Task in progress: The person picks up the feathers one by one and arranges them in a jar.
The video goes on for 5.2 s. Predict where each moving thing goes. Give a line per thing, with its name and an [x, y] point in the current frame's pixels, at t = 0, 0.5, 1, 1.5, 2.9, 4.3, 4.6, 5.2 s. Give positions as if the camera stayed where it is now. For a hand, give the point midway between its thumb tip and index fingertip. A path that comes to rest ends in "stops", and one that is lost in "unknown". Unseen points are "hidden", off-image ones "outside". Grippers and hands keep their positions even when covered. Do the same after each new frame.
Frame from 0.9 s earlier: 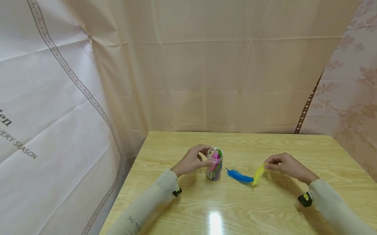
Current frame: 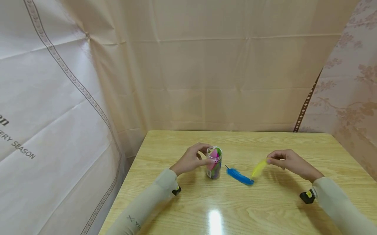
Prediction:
yellow feather: [259, 168] [257, 161] [255, 158] [254, 157] [253, 154] [244, 147] [242, 145] [237, 141]
right hand: [269, 160] [268, 155] [267, 154] [266, 152] [264, 149] [257, 142] [255, 140] [251, 137]

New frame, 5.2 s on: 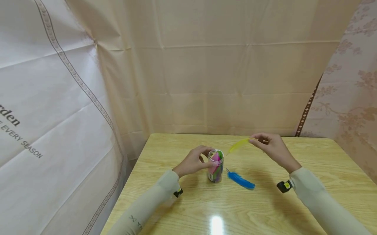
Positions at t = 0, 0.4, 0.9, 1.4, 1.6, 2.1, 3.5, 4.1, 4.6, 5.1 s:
yellow feather: [238, 144] [235, 142] [231, 140] [227, 141] [226, 141] [222, 146] [214, 156] stops
right hand: [251, 140] [247, 138] [242, 137] [239, 137] [238, 136] [233, 141] [216, 154] [228, 151] [238, 158] [245, 166]

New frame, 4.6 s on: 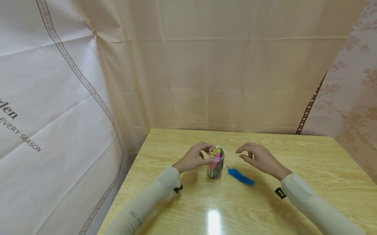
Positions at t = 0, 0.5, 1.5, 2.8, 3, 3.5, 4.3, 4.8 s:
blue feather: [241, 177] [241, 177] [241, 177] [240, 177] [239, 174] [243, 175] [244, 169] [245, 168]
right hand: [239, 155] [245, 163] [246, 175] [248, 180] [249, 176] [250, 174] [251, 167] [251, 165]

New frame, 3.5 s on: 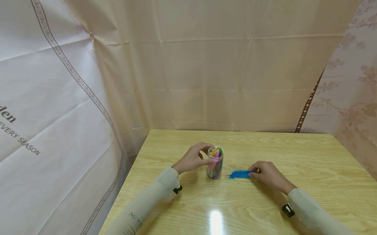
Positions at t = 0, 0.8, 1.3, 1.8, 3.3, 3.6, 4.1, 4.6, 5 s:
blue feather: [242, 174] [243, 168] [244, 167] [244, 162] [242, 151] [242, 150] [241, 147] [239, 145] [237, 144]
right hand: [249, 173] [250, 167] [250, 164] [251, 160] [251, 150] [250, 148] [250, 145] [248, 144] [246, 142]

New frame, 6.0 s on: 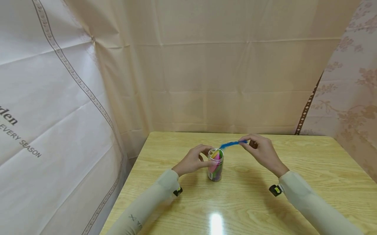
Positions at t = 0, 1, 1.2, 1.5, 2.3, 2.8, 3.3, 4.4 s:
blue feather: [231, 144] [228, 142] [226, 143] [222, 148] [216, 154] stops
right hand: [240, 143] [238, 141] [235, 142] [231, 146] [218, 155] [213, 158] [219, 154] [248, 148]

